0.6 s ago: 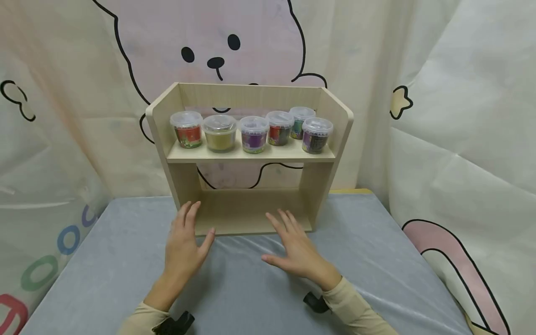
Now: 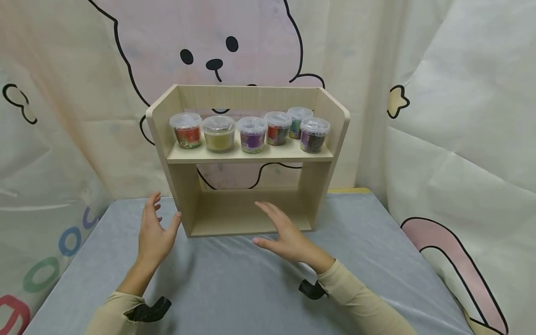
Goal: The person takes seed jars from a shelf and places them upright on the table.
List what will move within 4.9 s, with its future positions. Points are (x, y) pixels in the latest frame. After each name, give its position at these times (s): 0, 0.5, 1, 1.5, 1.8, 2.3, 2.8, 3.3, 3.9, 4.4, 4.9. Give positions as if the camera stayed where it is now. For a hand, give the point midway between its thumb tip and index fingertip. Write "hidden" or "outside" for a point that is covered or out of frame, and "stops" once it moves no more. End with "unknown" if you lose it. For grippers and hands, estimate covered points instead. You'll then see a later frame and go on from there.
clear seed jar with red and green label: (187, 130) (187, 130) (187, 130) (187, 130) (187, 130) (187, 130) (186, 128) (185, 130) (183, 134) (182, 139) (202, 160)
left hand: (171, 204) (176, 190) (177, 185) stops
right hand: (257, 222) (242, 204) (226, 183) (205, 150) (195, 139) (188, 126) (190, 118) (189, 117) (186, 123) (186, 128) (207, 151)

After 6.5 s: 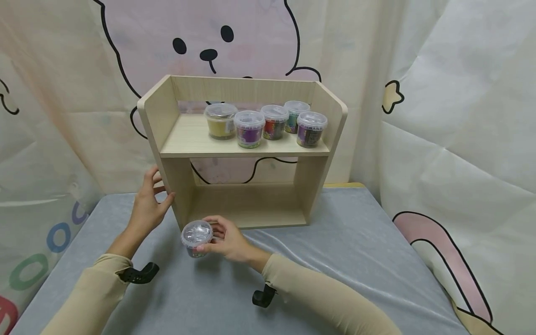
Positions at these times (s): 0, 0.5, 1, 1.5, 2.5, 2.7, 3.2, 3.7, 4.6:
clear seed jar with red and green label: (198, 238) (193, 248) (194, 255) stops
right hand: (202, 236) (198, 246) (198, 255) (198, 256) (204, 242) (203, 233) (207, 194) (211, 153) (220, 118)

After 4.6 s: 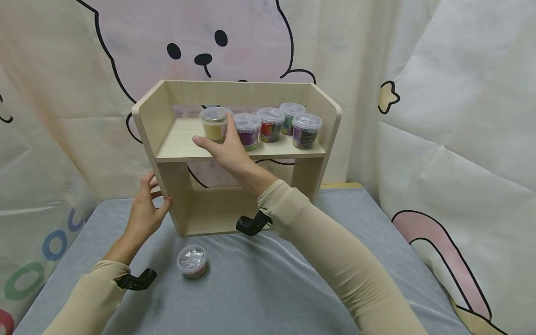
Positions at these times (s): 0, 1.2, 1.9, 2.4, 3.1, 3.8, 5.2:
wide clear jar of yellow seeds: (216, 124) (209, 122) (203, 122) (198, 126) (181, 135) (192, 158) (221, 220)
right hand: (214, 121) (213, 110) (209, 112) (200, 116) (182, 126) (197, 149) (226, 216)

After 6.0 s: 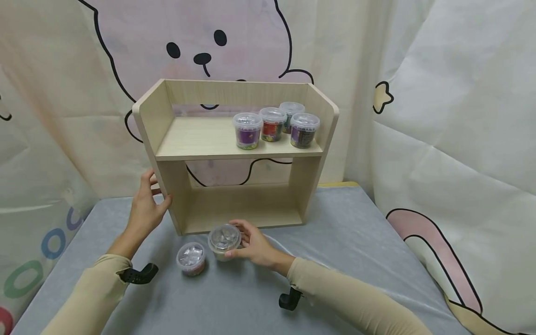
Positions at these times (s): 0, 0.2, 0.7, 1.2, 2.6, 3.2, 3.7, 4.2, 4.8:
wide clear jar of yellow seeds: (225, 242) (224, 249) (222, 255) stops
right hand: (229, 239) (229, 246) (226, 253) (227, 256) (234, 238) (248, 201) (258, 179) (268, 153) (264, 126)

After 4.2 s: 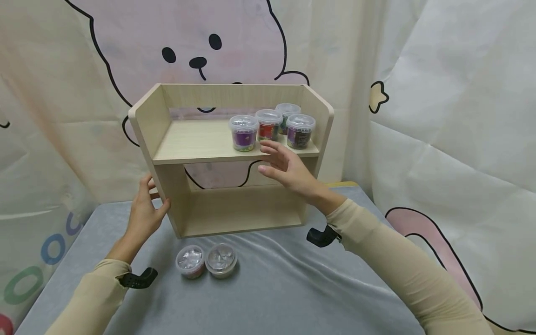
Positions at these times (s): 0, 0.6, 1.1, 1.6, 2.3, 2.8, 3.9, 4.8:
clear seed jar with purple label: (244, 132) (244, 132) (243, 132) (240, 132) (237, 134) (238, 134) (251, 165) (255, 200)
right hand: (264, 154) (260, 128) (248, 121) (244, 120) (241, 122) (242, 123) (258, 157) (259, 195)

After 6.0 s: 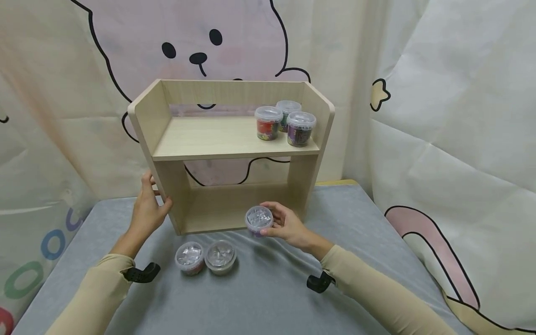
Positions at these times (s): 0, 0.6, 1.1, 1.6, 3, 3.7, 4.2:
clear seed jar with purple label: (259, 221) (253, 242) (251, 247) (250, 250) stops
right hand: (263, 220) (258, 240) (255, 247) (254, 250) (260, 206) (270, 155) (274, 122)

